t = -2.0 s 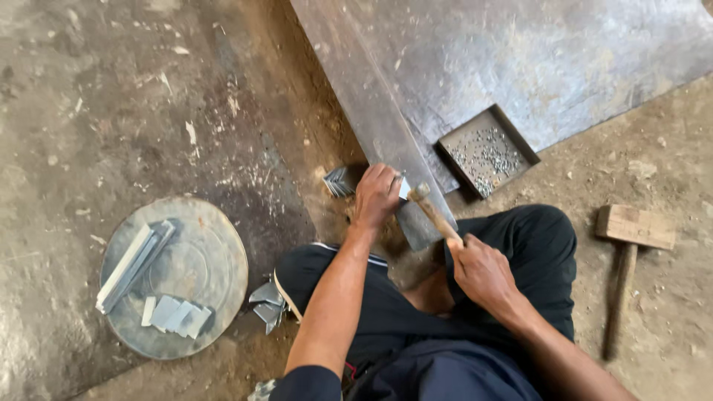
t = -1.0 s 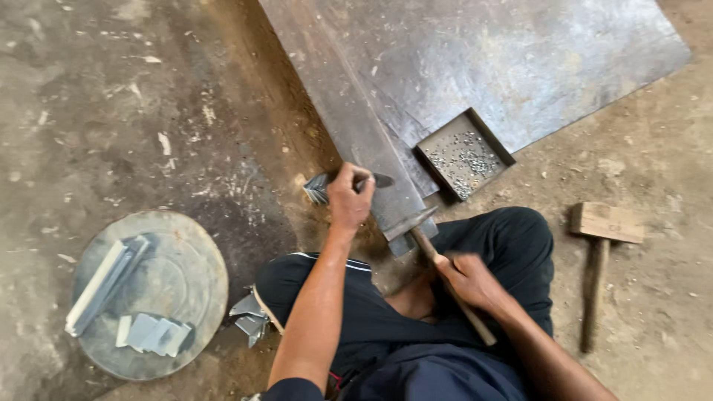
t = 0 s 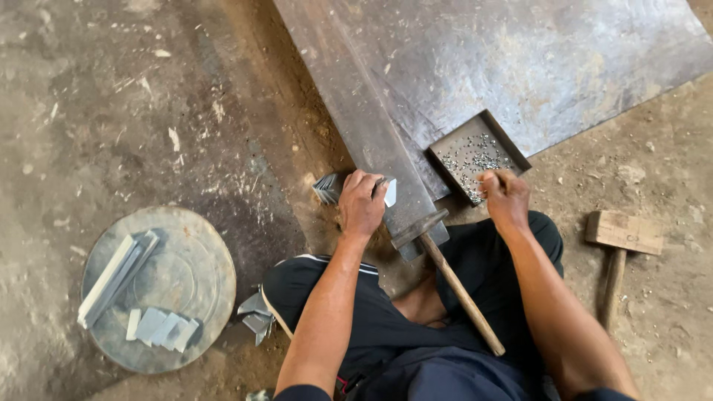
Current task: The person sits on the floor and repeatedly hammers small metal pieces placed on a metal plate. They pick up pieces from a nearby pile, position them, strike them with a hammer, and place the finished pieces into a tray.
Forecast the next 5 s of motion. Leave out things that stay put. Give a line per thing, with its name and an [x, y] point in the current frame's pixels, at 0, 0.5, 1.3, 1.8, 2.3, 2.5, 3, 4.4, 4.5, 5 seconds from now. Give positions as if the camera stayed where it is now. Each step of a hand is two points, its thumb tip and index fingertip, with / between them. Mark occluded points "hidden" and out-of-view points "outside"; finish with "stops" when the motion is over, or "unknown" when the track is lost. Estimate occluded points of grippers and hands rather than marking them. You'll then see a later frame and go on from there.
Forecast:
metal hammer with wooden handle: [442, 263] [442, 263] [440, 239] [422, 237] [474, 279] [429, 234] [449, 271] stops
bent sheet-metal corner piece: [388, 192] [387, 191] [396, 198] [395, 199] [395, 201] [394, 200] [309, 188] hidden hidden [254, 277]
bent sheet-metal corner piece: hidden hidden hidden hidden hidden hidden hidden [305, 191] [294, 195] [384, 187]
left hand: [387, 184]/[383, 177] [383, 184]/[383, 177] [393, 193]/[391, 185] [394, 194]/[391, 189] [393, 194]/[390, 189] [391, 195]/[387, 190] [302, 190]/[299, 174] [311, 206]/[299, 159] [298, 197]/[294, 166] [376, 180]/[373, 171]
right hand: [486, 172]/[479, 175] [399, 209]/[402, 205] [450, 253]/[459, 275] [436, 254]/[447, 271] [470, 282]/[453, 296] [438, 252]/[448, 269] [477, 208]/[480, 205] [478, 198]/[479, 192] [475, 199]/[475, 192] [445, 206]/[445, 200]

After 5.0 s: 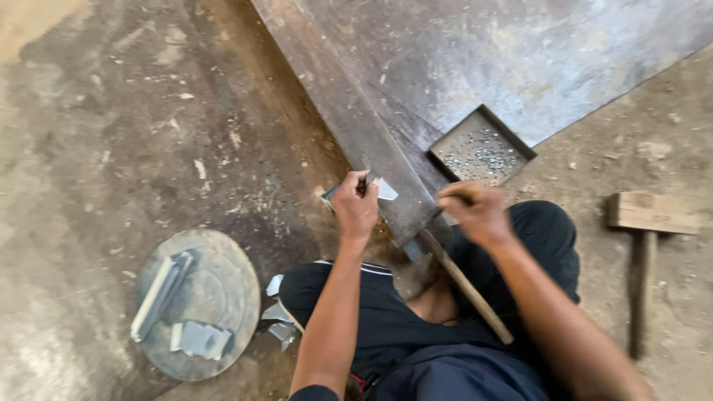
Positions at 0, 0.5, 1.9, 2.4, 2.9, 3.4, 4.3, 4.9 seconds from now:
metal hammer with wooden handle: [448, 265] [448, 265] [436, 234] [444, 225] [449, 258] [449, 258] [449, 258] [447, 250]
left hand: [375, 183]/[371, 176] [382, 187]/[378, 183] [388, 190]/[384, 188] [385, 189]/[384, 184] [381, 190]/[383, 179] [389, 185]/[384, 183] [382, 186]/[381, 178] [389, 187]/[388, 181]
right hand: [445, 201]/[445, 196] [414, 209]/[421, 199] [445, 247]/[447, 273] [457, 245]/[466, 269] [484, 186]/[486, 177] [468, 185]/[475, 185] [417, 206]/[416, 202] [441, 275]/[458, 268]

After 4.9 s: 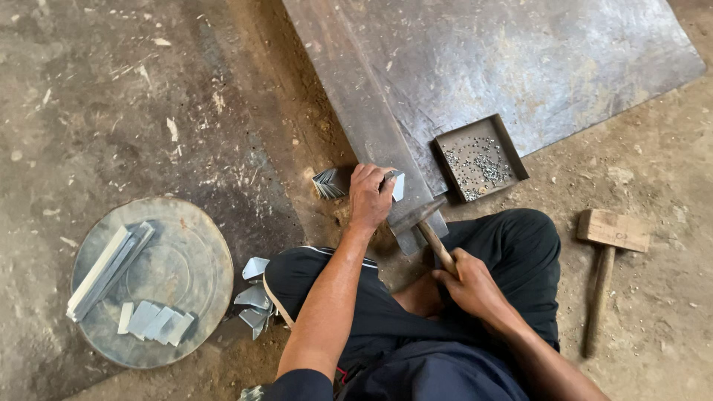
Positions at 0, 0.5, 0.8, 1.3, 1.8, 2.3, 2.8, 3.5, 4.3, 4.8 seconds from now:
metal hammer with wooden handle: [438, 247] [440, 225] [435, 220] [454, 226] [443, 248] [446, 259] [446, 259] [446, 259] [446, 259] [436, 245]
bent sheet-metal corner piece: [397, 185] [399, 186] [398, 187] [398, 187] [398, 186] [276, 204] hidden hidden [246, 297] [246, 297]
bent sheet-metal corner piece: hidden hidden hidden hidden hidden hidden hidden [307, 183] [394, 174] [395, 181]
left hand: [394, 178]/[393, 171] [394, 179]/[394, 172] [396, 181]/[396, 171] [395, 181]/[395, 175] [394, 178]/[395, 170] [266, 197]/[266, 188] [303, 217]/[286, 173] [310, 199]/[309, 159] [388, 185]/[392, 172] [389, 172]/[385, 165]
right hand: [434, 271]/[450, 266] [449, 245]/[456, 264] [443, 244]/[452, 260] [461, 251]/[453, 262] [451, 260]/[451, 290] [488, 178]/[489, 168] [477, 169]/[484, 174] [486, 191]/[489, 189] [411, 201]/[409, 198] [428, 263]/[439, 244]

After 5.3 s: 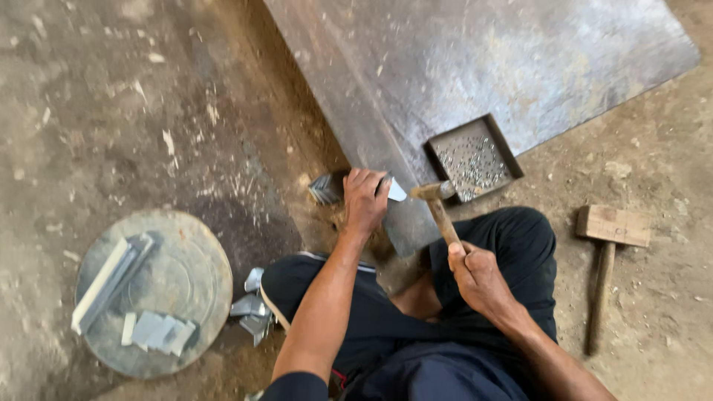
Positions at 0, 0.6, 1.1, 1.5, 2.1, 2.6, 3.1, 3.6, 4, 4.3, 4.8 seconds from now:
metal hammer with wooden handle: [443, 223] [427, 218] [422, 222] [434, 252] [436, 261] [436, 261] [436, 261] [431, 254] [427, 225] [421, 225] [468, 257]
bent sheet-metal corner piece: [394, 189] [392, 189] [388, 190] [380, 183] [384, 186] [386, 186] [384, 186] [391, 194] stops
right hand: [452, 245]/[456, 269] [436, 242]/[446, 263] [436, 262]/[436, 264] [443, 257]/[444, 282] [475, 176]/[472, 174] [458, 178]/[458, 177] [403, 204]/[403, 202] [438, 276]/[443, 285] [437, 248]/[446, 267] [430, 248]/[444, 267] [452, 272]/[446, 289]

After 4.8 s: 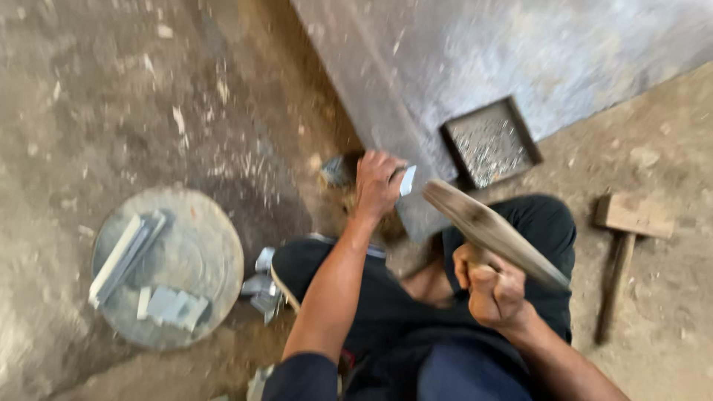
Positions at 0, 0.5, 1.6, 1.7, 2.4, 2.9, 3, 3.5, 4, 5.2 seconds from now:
metal hammer with wooden handle: [488, 243] [447, 238] [450, 247] [450, 247] [450, 247] [450, 247] [450, 247] [451, 240] [440, 208] [448, 236]
bent sheet-metal corner piece: [405, 179] [402, 169] hidden hidden [257, 259] stops
bent sheet-metal corner piece: hidden hidden [319, 171] [322, 170] [354, 174] [395, 170] [395, 170] [405, 178] [403, 179] [397, 169]
left hand: [405, 174]/[405, 166] [394, 160]/[399, 150] [327, 194]/[318, 138] [330, 193]/[323, 138] [350, 170]/[345, 163] [390, 161]/[387, 154] [392, 161]/[389, 155] [403, 167]/[400, 161] [401, 169]/[401, 160] [396, 163]/[392, 159]
right hand: [470, 258]/[461, 275] [450, 243]/[460, 263] [493, 159]/[493, 160] [496, 158]/[498, 158] [454, 180]/[453, 173] [414, 190]/[412, 185] [412, 189]/[409, 182] [452, 265]/[466, 271] [452, 237]/[463, 256] [461, 251]/[462, 282]

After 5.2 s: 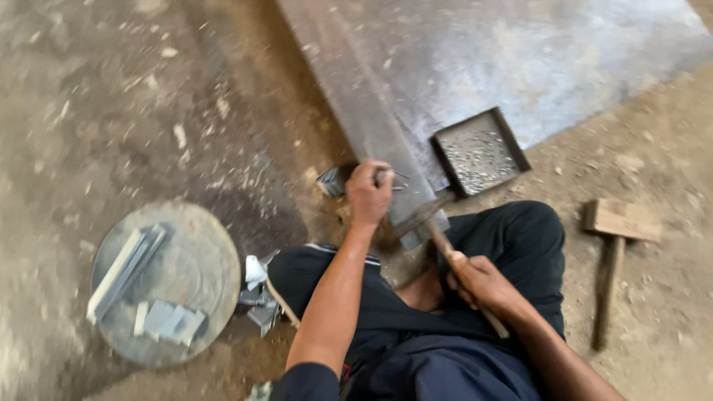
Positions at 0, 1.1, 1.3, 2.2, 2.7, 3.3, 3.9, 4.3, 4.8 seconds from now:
metal hammer with wooden handle: [441, 242] [446, 255] [446, 255] [446, 255] [446, 255] [440, 241] [452, 217] [446, 220] [439, 222]
bent sheet-metal corner piece: [390, 178] [397, 189] [391, 182] [393, 179] [393, 180] [393, 181] [403, 184] stops
left hand: [389, 172]/[385, 169] [393, 181]/[392, 174] [389, 177]/[387, 171] [390, 172]/[391, 165] [389, 174]/[389, 167] [389, 174]/[390, 166] [400, 178]/[400, 170] stops
right hand: [455, 257]/[457, 289] [489, 161]/[488, 174] [471, 184]/[468, 178] [416, 197]/[412, 194] [417, 195]/[413, 194] [431, 239]/[445, 225] [462, 244]/[466, 265] [462, 243]/[469, 263] [453, 245]/[464, 262]

